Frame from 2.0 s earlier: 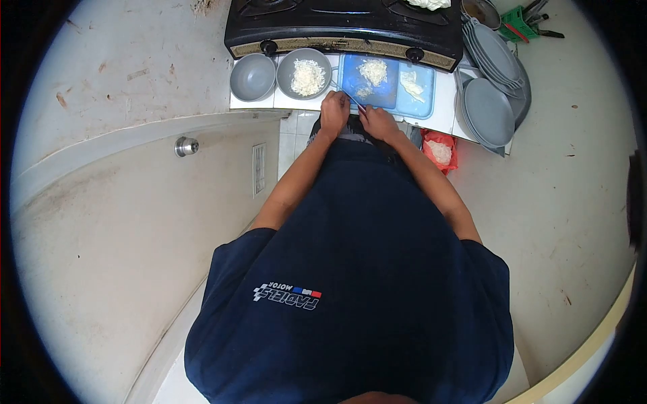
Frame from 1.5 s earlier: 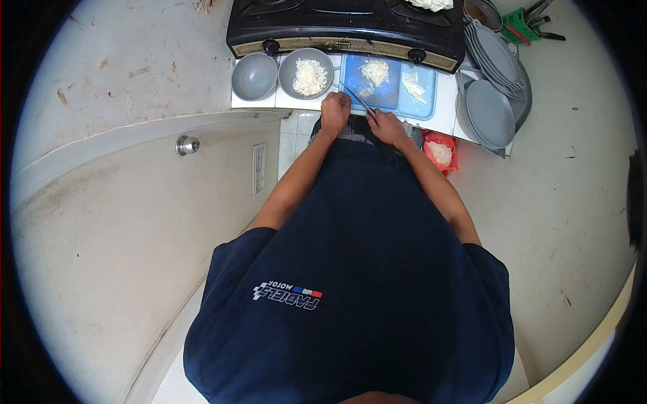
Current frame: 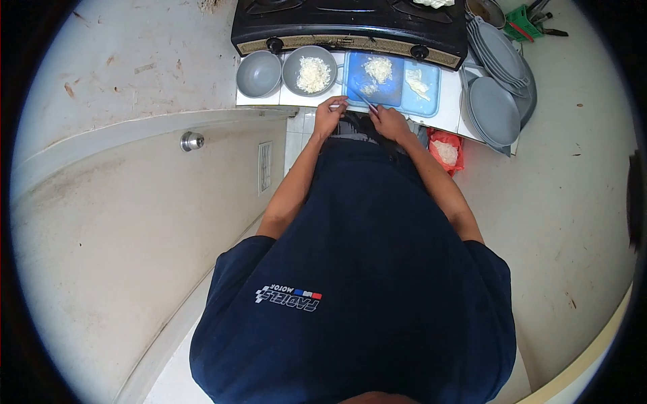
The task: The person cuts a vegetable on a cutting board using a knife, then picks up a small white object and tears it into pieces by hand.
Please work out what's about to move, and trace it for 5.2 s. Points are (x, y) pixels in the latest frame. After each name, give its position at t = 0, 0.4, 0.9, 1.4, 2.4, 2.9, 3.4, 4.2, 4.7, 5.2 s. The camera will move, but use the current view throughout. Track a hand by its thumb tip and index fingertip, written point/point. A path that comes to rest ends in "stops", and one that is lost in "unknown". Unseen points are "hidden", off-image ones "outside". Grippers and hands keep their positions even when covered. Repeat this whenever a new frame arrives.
knife with dark red handle: (368, 104) (372, 89) (384, 84) (374, 80) (388, 83) (385, 88) (386, 88) (380, 89) (386, 87) (400, 83)
left hand: (347, 105)/(348, 98) (327, 76)/(357, 83) (333, 69)/(372, 80) (324, 70)/(369, 76) (371, 104)/(385, 84) (364, 98)/(385, 76) (370, 96)/(392, 72) (363, 88)/(383, 66) (367, 91)/(388, 70) (375, 89)/(395, 64)
right hand: (371, 113)/(379, 113) (374, 104)/(382, 106) (381, 99)/(389, 104) (375, 95)/(381, 98) (392, 105)/(398, 102) (389, 114)/(397, 111) (390, 112)/(398, 112) (387, 116)/(396, 114) (391, 114)/(400, 113) (404, 109)/(412, 107)

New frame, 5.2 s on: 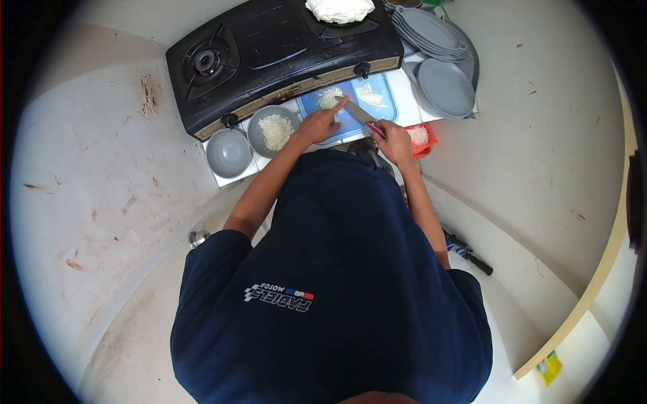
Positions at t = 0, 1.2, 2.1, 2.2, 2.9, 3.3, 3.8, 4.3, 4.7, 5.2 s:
knife with dark red handle: (363, 117) (392, 107) (416, 112) (408, 108) (381, 101) (370, 103) stops
small white cabbage leaf: (369, 96) (369, 96) (373, 95) (370, 96) (339, 105) (333, 109) (323, 122) (327, 122) (323, 122) (319, 126)
left hand: (340, 126)/(347, 95) (353, 116)/(351, 103) (373, 99)/(373, 97) (367, 96)/(366, 94) (336, 106)/(334, 99) (331, 113)/(329, 102) (318, 121)/(322, 120) (318, 126)/(320, 121) (320, 127)/(321, 117) (316, 130)/(316, 123)
right hand: (373, 133)/(378, 127) (397, 114)/(395, 127) (413, 121)/(411, 131) (406, 120)/(406, 127) (386, 119)/(391, 111) (355, 113)/(354, 100) (331, 120)/(332, 120) (331, 125)/(331, 119) (331, 127)/(330, 119) (324, 132)/(324, 124)

